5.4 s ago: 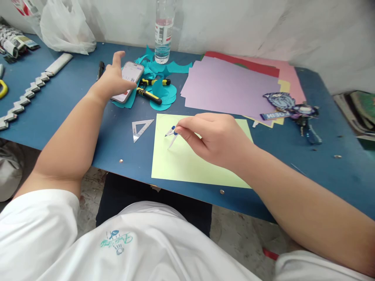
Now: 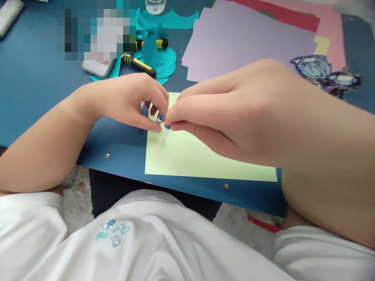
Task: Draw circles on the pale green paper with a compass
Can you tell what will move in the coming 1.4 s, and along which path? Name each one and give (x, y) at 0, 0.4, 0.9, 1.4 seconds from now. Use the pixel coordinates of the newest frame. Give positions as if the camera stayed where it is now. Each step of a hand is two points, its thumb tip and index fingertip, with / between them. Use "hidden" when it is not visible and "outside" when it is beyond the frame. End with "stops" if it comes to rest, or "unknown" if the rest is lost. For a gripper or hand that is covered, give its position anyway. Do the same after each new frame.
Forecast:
left hand: (169, 129)/(159, 129) (159, 131)/(156, 129) (163, 128)/(139, 124) (173, 117)/(153, 116)

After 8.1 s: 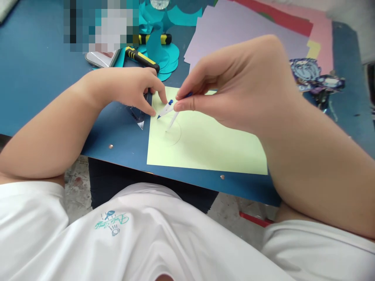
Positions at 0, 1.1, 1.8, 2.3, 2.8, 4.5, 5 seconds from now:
white and blue drawing compass: (173, 108) (179, 129) hidden hidden hidden (199, 33) (248, 79)
pale green paper sheet: (206, 134) (206, 134) (206, 134) (206, 134) (206, 134) (201, 114) hidden
left hand: (157, 107)/(163, 101) (161, 121)/(165, 106) (165, 136)/(168, 110) (155, 140)/(169, 107) (157, 139)/(166, 110) (166, 94)/(167, 95) (185, 11)/(171, 5)
right hand: (169, 109)/(181, 106) (183, 145)/(173, 149) unknown

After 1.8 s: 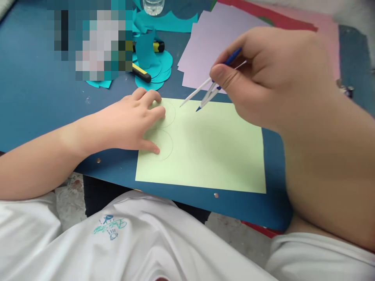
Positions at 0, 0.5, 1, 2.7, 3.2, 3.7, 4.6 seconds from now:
white and blue drawing compass: hidden hidden hidden (185, 52) (241, 96) (278, 126) (268, 142)
pale green paper sheet: (202, 144) (202, 144) (202, 144) (191, 136) outside (214, 57) (232, 63)
left hand: (158, 149)/(162, 121) (147, 153)/(162, 118) (149, 152)/(160, 121) (157, 108)/(159, 108) (159, 40)/(152, 25) (157, 52)/(154, 41) (157, 69)/(144, 46)

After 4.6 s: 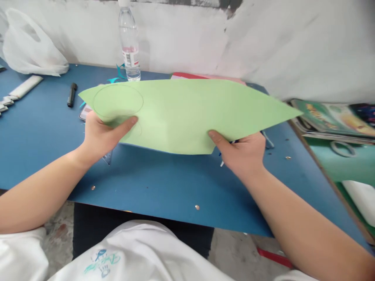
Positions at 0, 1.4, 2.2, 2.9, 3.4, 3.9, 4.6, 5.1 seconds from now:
white and blue drawing compass: (224, 158) (244, 154) (168, 110) (182, 110) (164, 128) (170, 126) stops
pale green paper sheet: (182, 114) (177, 142) (169, 169) (172, 155) (171, 167) (166, 162) stops
left hand: (138, 120)/(131, 108) (151, 132)/(149, 130) (152, 150)/(148, 150) (151, 136)/(152, 139) (142, 133)/(141, 129) (135, 131)/(135, 129) (131, 133)/(131, 132) (126, 135)/(129, 132)
right hand: (211, 132)/(218, 128) (223, 129)/(229, 127) (147, 109)/(145, 115) (164, 120)/(166, 122) (151, 136)/(155, 136) (172, 133)/(159, 130) (170, 133)/(163, 132) (167, 133)/(158, 133)

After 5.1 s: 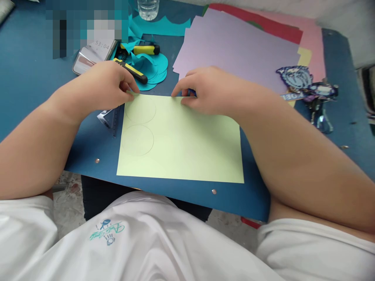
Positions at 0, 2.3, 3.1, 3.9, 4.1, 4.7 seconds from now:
white and blue drawing compass: (191, 93) (187, 87) (177, 90) (172, 87) (173, 85) (169, 88)
left hand: (131, 99)/(134, 97) (151, 130)/(158, 108) stops
right hand: (185, 100)/(172, 100) (188, 82)/(180, 85) (176, 78)/(182, 87) (171, 77)/(169, 82) (168, 78)/(169, 83) (166, 81)/(164, 85)

